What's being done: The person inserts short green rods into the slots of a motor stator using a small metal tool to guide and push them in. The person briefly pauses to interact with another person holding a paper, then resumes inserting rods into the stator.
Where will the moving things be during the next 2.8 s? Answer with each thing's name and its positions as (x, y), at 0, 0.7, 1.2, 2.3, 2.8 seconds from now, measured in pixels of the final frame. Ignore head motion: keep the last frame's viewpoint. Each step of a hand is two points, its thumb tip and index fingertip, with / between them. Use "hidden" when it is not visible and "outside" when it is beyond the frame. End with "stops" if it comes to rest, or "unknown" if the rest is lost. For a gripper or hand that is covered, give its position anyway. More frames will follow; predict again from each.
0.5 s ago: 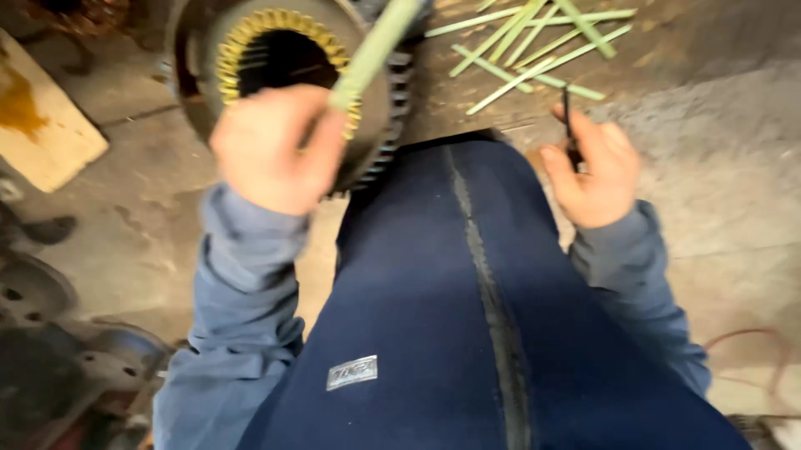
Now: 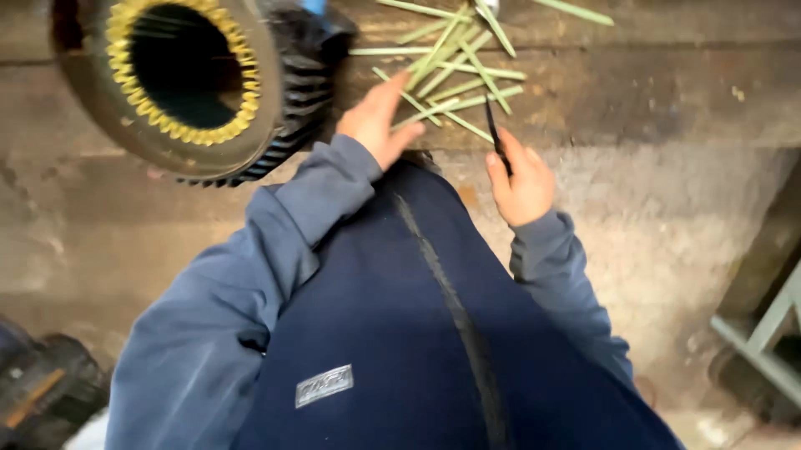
small thin metal tool with dark handle: (496, 135) (156, 90) (141, 48) (155, 46) (156, 48)
short green rod: (408, 98) (163, 118) hidden hidden hidden
left hand: (416, 127)/(407, 79) (209, 126)/(183, 90) (215, 123)/(185, 47) (199, 116)/(142, 5) (161, 111)/(101, 16)
right hand: (490, 157)/(500, 130) (239, 147)/(195, 107) (199, 105)/(168, 61) (203, 90)/(191, 55) (191, 81)/(178, 47)

